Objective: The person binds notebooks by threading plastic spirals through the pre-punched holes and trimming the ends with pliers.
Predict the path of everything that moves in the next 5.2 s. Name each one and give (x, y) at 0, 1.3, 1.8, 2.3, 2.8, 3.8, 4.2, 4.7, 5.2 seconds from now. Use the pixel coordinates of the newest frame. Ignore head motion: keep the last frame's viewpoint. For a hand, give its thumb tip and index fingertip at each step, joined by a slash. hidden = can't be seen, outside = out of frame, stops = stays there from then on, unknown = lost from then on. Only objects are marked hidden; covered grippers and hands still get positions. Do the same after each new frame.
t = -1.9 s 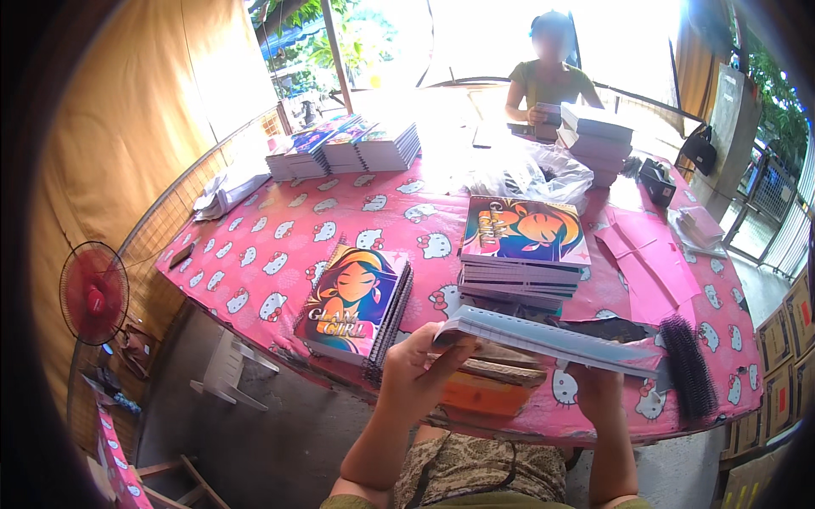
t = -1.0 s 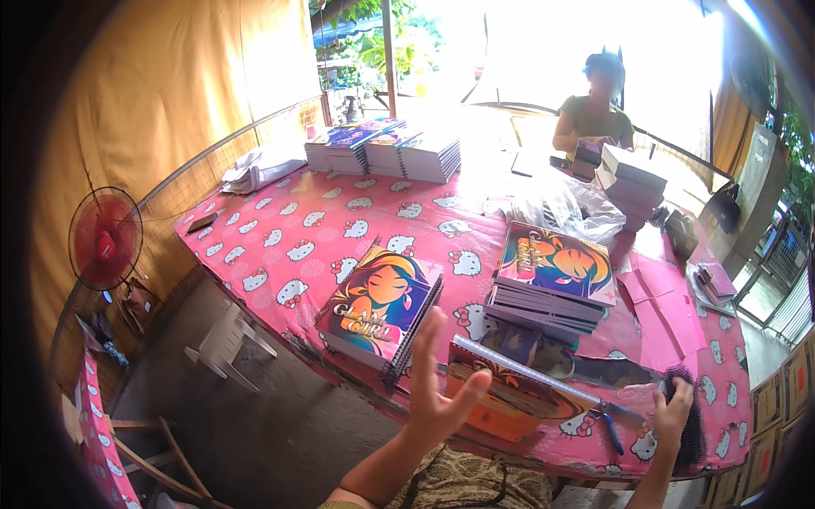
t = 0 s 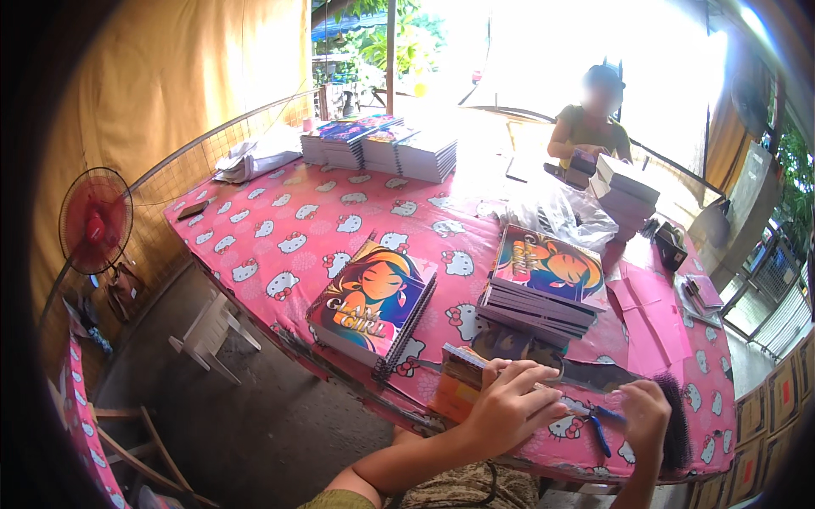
black plastic spiral coil: (630, 392) (608, 409) (610, 408) (611, 406) (615, 407) (614, 411) stops
left hand: (563, 408)/(557, 395) (572, 404)/(555, 395) (574, 401)/(553, 392) (571, 401)/(548, 388) (576, 404)/(548, 387) (583, 402)/(571, 397) (582, 404)/(568, 398) (580, 412)/(570, 401) (553, 407)/(560, 393)
right hand: (624, 401)/(624, 388) (579, 414)/(589, 402) (578, 407)/(595, 397) (585, 412)/(593, 397) (591, 410)/(594, 397) (589, 412)/(592, 398) (592, 408)/(593, 397) (593, 415)/(594, 404) (583, 425)/(597, 401)

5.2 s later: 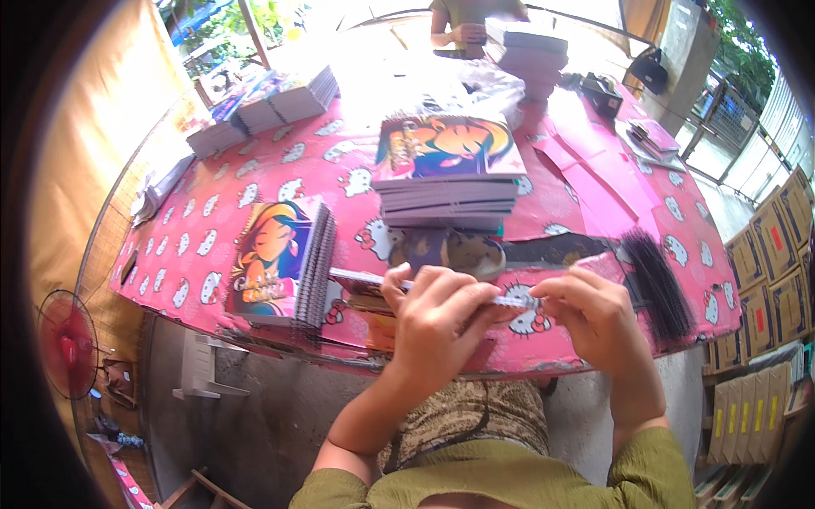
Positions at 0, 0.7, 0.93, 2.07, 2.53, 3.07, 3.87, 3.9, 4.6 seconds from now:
Glam Girl notebook: (427, 299) (431, 304) (432, 305) (437, 305) (439, 299) (457, 303) (438, 295) (436, 295) (365, 286)
blue patterned slipper: (446, 252) (446, 252) (446, 252) (563, 266) (555, 249) (475, 238) (409, 224) (430, 208) (465, 267)
black plastic spiral coil: (567, 305) (578, 308) (581, 309) (550, 304) (525, 294) (506, 280) (472, 269) (470, 273) (460, 292)
left hand: (491, 311)/(491, 294) (502, 313)/(500, 296) (500, 315)/(498, 298) (494, 308)/(468, 294) (449, 303)/(420, 280) (426, 293)/(388, 269) (345, 274)/(345, 258) (343, 275)/(346, 260) (392, 429)/(378, 418)
right hand: (536, 325)/(541, 292) (520, 308)/(530, 292) (517, 315)/(526, 298) (549, 257)/(537, 245) (508, 268)/(507, 244) (477, 261)/(467, 231) (432, 247)/(414, 220) (433, 250)/(413, 222) (572, 324)/(589, 289)

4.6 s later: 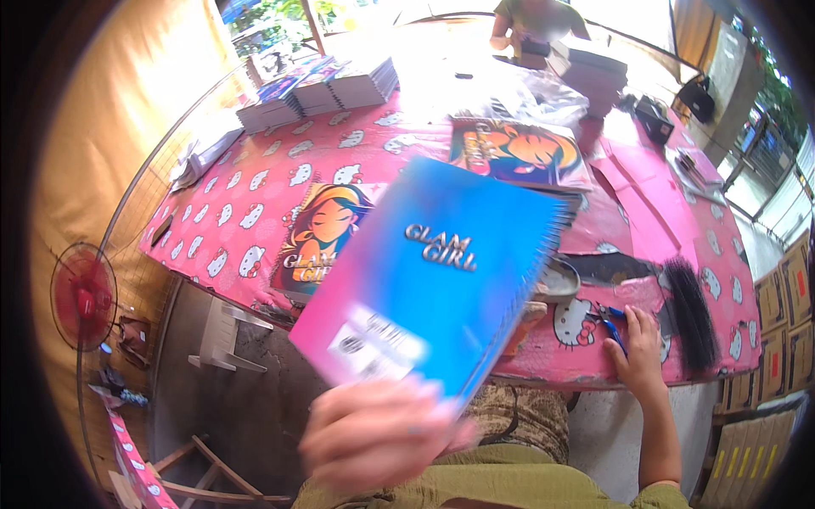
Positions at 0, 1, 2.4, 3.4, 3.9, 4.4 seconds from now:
Glam Girl notebook: (430, 280) (374, 250) (327, 240) stops
Glam Girl notebook: (520, 150) (520, 150) (520, 150) (512, 225) (462, 295) (461, 297)
black plastic spiral coil: (525, 295) hidden (366, 247) stops
left hand: (455, 423)/(446, 411) (282, 283)/(259, 271) outside (437, 253)/(406, 213) (518, 307)/(501, 244) (535, 306)/(533, 291)
right hand: (609, 341)/(629, 309) (597, 334)/(603, 309) (577, 246)/(584, 222) (580, 259)/(589, 233) (557, 327)/(554, 304) (623, 288)/(622, 266)

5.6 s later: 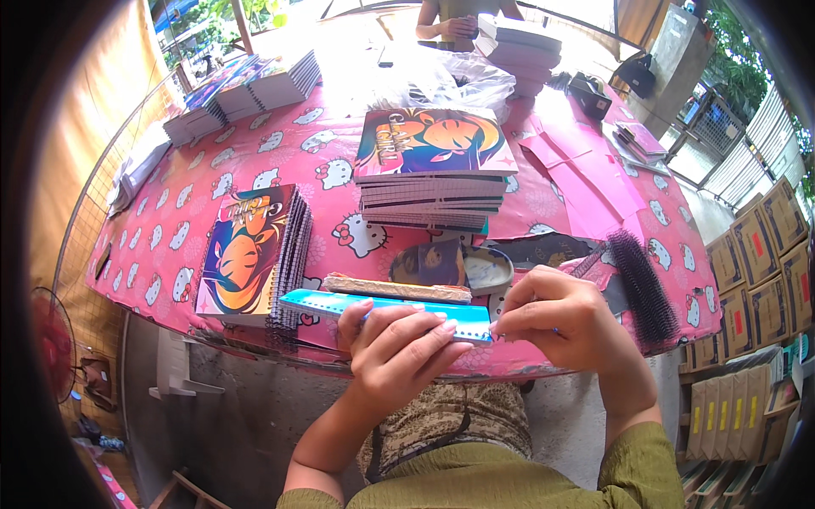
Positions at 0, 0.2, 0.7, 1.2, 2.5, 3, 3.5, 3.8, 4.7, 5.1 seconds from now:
Glam Girl notebook: (386, 316) (388, 313) (391, 305) (392, 302) (407, 284) (415, 279) (420, 271) (432, 269) (343, 292) (370, 292)
blue patterned slipper: (451, 267) (451, 267) (451, 267) (451, 267) (537, 218) (515, 201) (465, 188) (413, 212) (458, 261) (458, 261)
black plastic spiral coil: (554, 293) (556, 293) (537, 313) (538, 305) (536, 274) (511, 260) (475, 257) (450, 258) (374, 275) (435, 311)
left hand: (462, 347)/(449, 330) (464, 343)/(451, 326) (462, 317)/(448, 297) (463, 317)/(449, 298) (418, 292)/(385, 247) (407, 294)/(375, 275) (370, 281)/(326, 256) (353, 278)/(325, 255) (255, 315)/(225, 319) (427, 358)/(418, 349)
right hand: (511, 331)/(498, 324) (513, 333)/(499, 324) (500, 319)/(505, 293) (484, 318)/(497, 287) (502, 251)/(497, 226) (468, 252)/(464, 224) (419, 244)/(412, 225) (402, 249)/(392, 226) (516, 295)/(528, 257) (529, 336)/(536, 308)

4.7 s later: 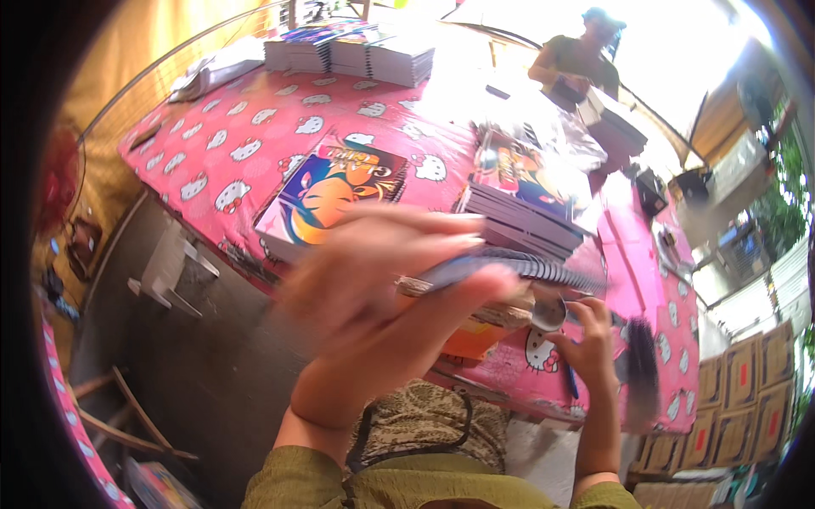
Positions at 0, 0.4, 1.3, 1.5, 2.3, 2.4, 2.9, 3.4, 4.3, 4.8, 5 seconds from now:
Glam Girl notebook: (478, 272) (454, 284) (349, 163) (337, 191) stops
Glam Girl notebook: (532, 178) (532, 178) (532, 178) (532, 178) (552, 180) (514, 267) (480, 294) (496, 290) (517, 289) (484, 292) (480, 302)
blue-handled pliers: (568, 372) (575, 361) stops
black plastic spiral coil: (535, 268) (512, 321) (275, 141) (297, 173) stops
black plastic spiral coil: hidden hidden hidden hidden hidden hidden hidden hidden hidden (631, 326) (608, 338)
left hand: (438, 255)/(405, 244) (491, 358)/(497, 346) (251, 205)/(244, 227) (257, 204)/(249, 214) (464, 233)/(450, 195) (457, 244)/(455, 212) (432, 270)/(384, 199) (412, 241)/(387, 200) (489, 283)/(451, 211) (540, 324)/(546, 306) (529, 344)/(540, 329)
right hand: (552, 337)/(573, 310) (552, 375)/(565, 353) (558, 363)/(576, 346) (575, 325)/(594, 313) (567, 296)/(584, 274) (553, 311)/(567, 285) (515, 340)/(527, 305) (577, 316)/(568, 272) (628, 339)/(647, 333) (625, 328)/(628, 318) (573, 348)/(580, 329)

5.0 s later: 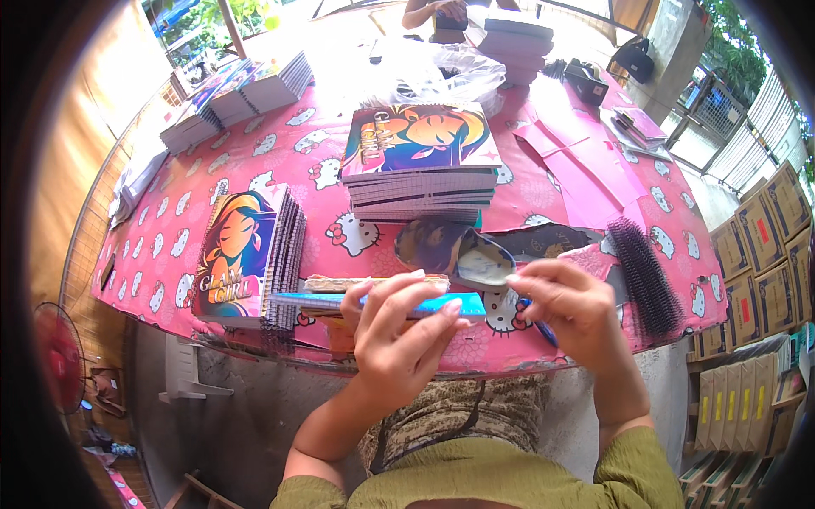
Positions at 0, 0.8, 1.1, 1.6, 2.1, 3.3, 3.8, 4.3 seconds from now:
Glam Girl notebook: (378, 305) (377, 303) (382, 294) (380, 304) (382, 303) (390, 296) (394, 295) (397, 295)
blue patterned slipper: (455, 252) (455, 252) (455, 252) (455, 252) (547, 227) (533, 196) (490, 205) (403, 219)
black plastic spiral coil: (560, 280) (539, 299) (539, 296) (526, 312) (526, 318) (532, 273) (478, 275) (436, 277)
left hand: (458, 325)/(457, 309) (466, 319)/(456, 302) (457, 305)/(442, 284) (460, 321)/(443, 303) (469, 316)/(439, 299) (393, 294)/(344, 269) (382, 288)/(328, 254) (339, 283)/(314, 253)
right hand: (522, 306)/(516, 284) (500, 321)/(492, 304) (492, 305)/(495, 279) (517, 260)/(520, 243) (514, 264)/(499, 234) (504, 203)/(481, 197) (437, 257)/(423, 227) (401, 256)/(387, 224)

